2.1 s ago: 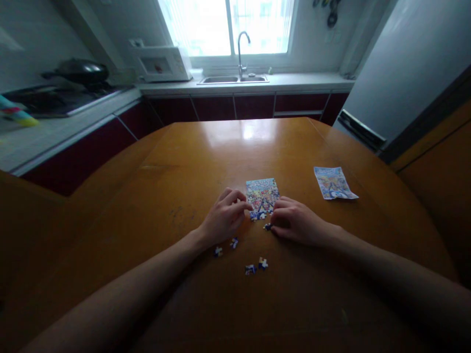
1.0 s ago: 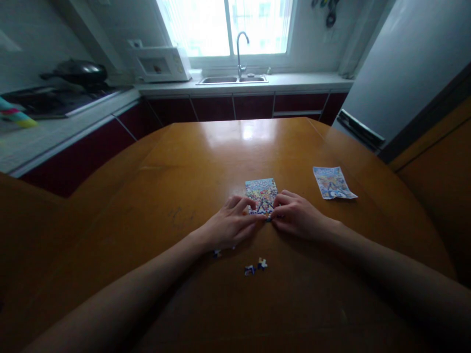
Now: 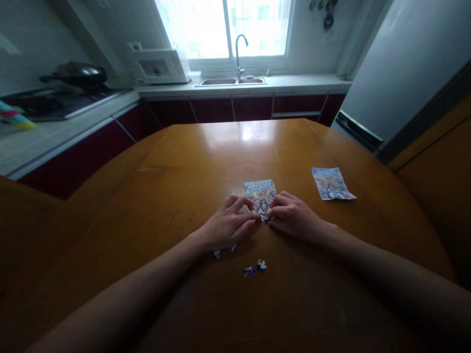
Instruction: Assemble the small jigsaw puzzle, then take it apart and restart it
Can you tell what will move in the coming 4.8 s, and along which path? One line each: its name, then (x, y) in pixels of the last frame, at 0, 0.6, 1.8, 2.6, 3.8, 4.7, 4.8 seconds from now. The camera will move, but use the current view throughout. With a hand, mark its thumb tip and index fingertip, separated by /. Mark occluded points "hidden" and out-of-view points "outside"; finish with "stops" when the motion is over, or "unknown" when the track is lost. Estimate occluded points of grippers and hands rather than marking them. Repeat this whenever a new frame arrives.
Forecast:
left hand: (254, 223)/(261, 219) (254, 224)/(262, 219) (246, 210)/(255, 204) (247, 211)/(256, 208) (244, 208)/(251, 207) stops
right hand: (271, 221)/(270, 223) (269, 219)/(270, 224) (280, 202)/(276, 204) (281, 200)/(278, 203) (270, 227)/(270, 229) (271, 224)/(270, 226) (271, 223)/(270, 226)

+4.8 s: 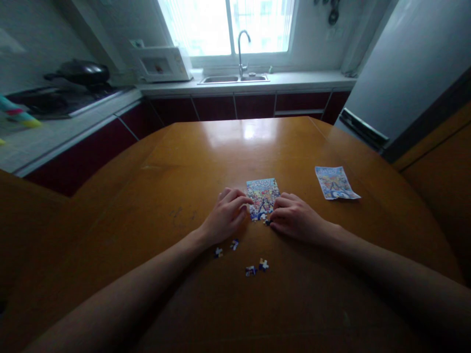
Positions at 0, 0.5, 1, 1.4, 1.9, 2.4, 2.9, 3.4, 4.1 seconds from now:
right hand: (273, 222)/(272, 225) (273, 222)/(272, 225) (273, 220)/(274, 222) (273, 220)/(274, 222) (274, 232)/(277, 233) (291, 183)/(286, 190) (291, 182)/(286, 189) (303, 204)/(295, 205) (313, 227)/(307, 231)

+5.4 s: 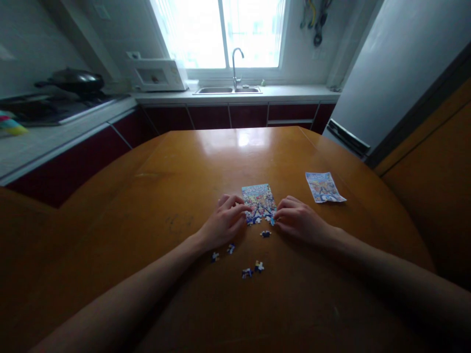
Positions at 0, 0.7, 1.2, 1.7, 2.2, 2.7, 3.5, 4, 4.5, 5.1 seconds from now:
left hand: (245, 216)/(254, 212) (251, 227)/(262, 219) (252, 229)/(261, 223) (253, 230)/(261, 223) (251, 228)/(261, 219) (253, 233)/(262, 226) (250, 229)/(258, 223) (245, 215)/(255, 211) (237, 221)/(237, 223) (231, 251)/(227, 256)
right hand: (277, 223)/(275, 225) (268, 219)/(265, 222) (270, 219)/(265, 222) (274, 221)/(265, 221) (270, 234)/(270, 235) (269, 226)/(268, 228) (276, 216)/(268, 221) (279, 208)/(269, 209) stops

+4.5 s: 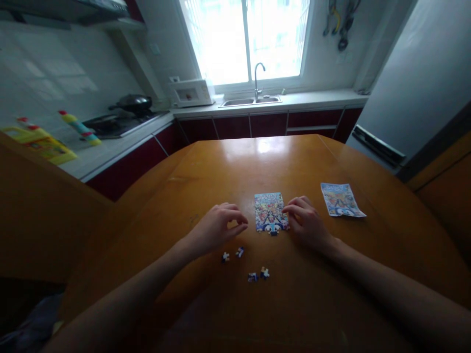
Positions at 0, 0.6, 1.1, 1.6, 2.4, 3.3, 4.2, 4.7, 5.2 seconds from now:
purple and white jigsaw piece: (240, 252) (241, 251) (259, 234) stops
white and yellow jigsaw piece: (265, 273) (265, 273) (265, 273) (265, 273) (265, 273) (266, 268) (271, 257) (271, 239) (271, 242)
left hand: (246, 225)/(247, 228) (240, 253)/(236, 257) (256, 237)/(255, 237) (258, 236)/(259, 237) (255, 237)/(260, 238) (248, 223)/(259, 221) (253, 229)/(263, 227) (254, 233)/(264, 231) (254, 234)/(264, 232)
right hand: (290, 213)/(283, 216) (289, 215)/(282, 218) (286, 217)/(280, 220) (285, 218)/(279, 221) (274, 239)/(262, 238) (269, 268)/(270, 270) (275, 260)/(279, 263) (276, 234)/(278, 237) (275, 242)/(278, 248)

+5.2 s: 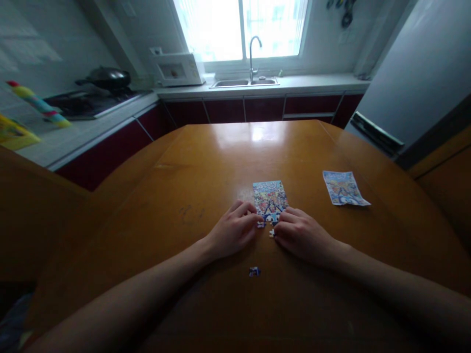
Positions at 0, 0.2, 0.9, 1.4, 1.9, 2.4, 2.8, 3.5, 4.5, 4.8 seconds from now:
white and yellow jigsaw piece: (272, 233) (272, 233) (282, 222) (281, 221) (281, 222) (282, 223) hidden hidden hidden hidden
white and blue jigsaw piece: hidden hidden hidden hidden hidden (223, 253) (224, 255) (230, 245) (263, 224) (269, 225)
left hand: (254, 226)/(264, 223) (253, 225)/(264, 223) (253, 225)/(265, 223) (253, 225)/(265, 223) (252, 221)/(263, 221) (238, 210)/(241, 204) (225, 253)/(220, 254) (228, 246)/(226, 242) (263, 224)/(264, 222) (262, 228)/(269, 229)
right hand: (277, 234)/(279, 239) (277, 235)/(278, 240) (288, 223)/(288, 227) (288, 222)/(287, 225) (289, 219)/(285, 225) (286, 223)/(279, 226) (276, 243)/(271, 247) (286, 223)/(281, 226) (280, 226)/(273, 227) (278, 229)/(267, 230)

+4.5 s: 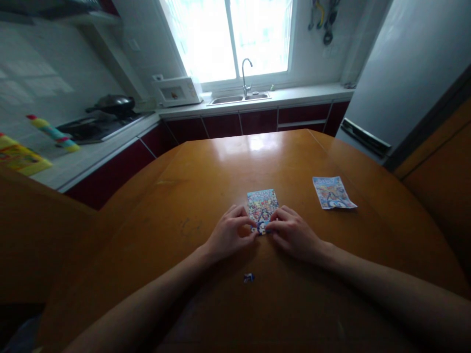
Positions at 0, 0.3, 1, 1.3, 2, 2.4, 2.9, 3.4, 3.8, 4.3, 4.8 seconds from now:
blue and purple jigsaw piece: (249, 277) (249, 277) (249, 277) (249, 277) (251, 276) (265, 256) (267, 255) (283, 227) stops
left hand: (256, 232)/(258, 230) (256, 236)/(263, 236) (251, 235)/(260, 233) (253, 234)/(261, 234) (251, 223)/(260, 221) stops
right hand: (273, 233)/(267, 235) (271, 236)/(261, 237) (271, 231)/(262, 233) (270, 237)/(264, 240) (254, 275)/(259, 277) (266, 261)/(275, 262) (268, 254)/(267, 257) (285, 226)/(286, 228) (283, 228)/(283, 231) (288, 224)/(284, 233) (287, 224)/(284, 233)

